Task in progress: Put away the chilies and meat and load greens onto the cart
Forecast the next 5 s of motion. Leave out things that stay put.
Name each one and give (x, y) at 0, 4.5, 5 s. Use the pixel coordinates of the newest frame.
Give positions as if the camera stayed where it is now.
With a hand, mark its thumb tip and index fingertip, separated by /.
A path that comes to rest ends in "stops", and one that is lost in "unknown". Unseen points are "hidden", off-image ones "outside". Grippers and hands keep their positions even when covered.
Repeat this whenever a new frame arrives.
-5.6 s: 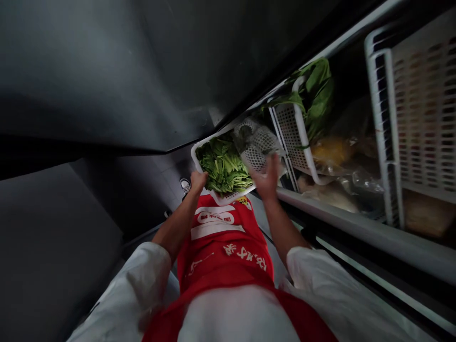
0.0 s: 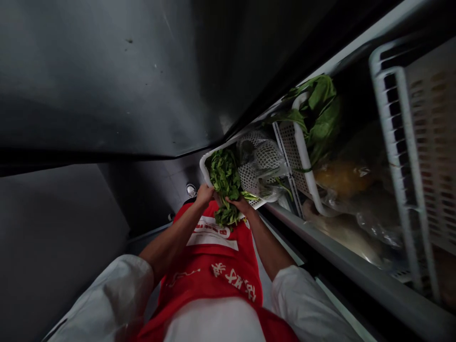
left hand: (218, 186)/(218, 187) outside outside

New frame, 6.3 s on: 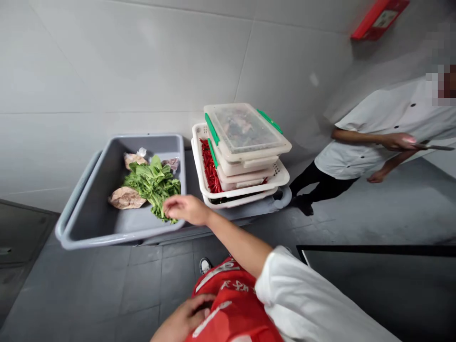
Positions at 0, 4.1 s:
left hand: (209, 313)/(218, 300) (339, 313)/(339, 320)
right hand: (168, 215)/(164, 207) (314, 334)/(313, 334)

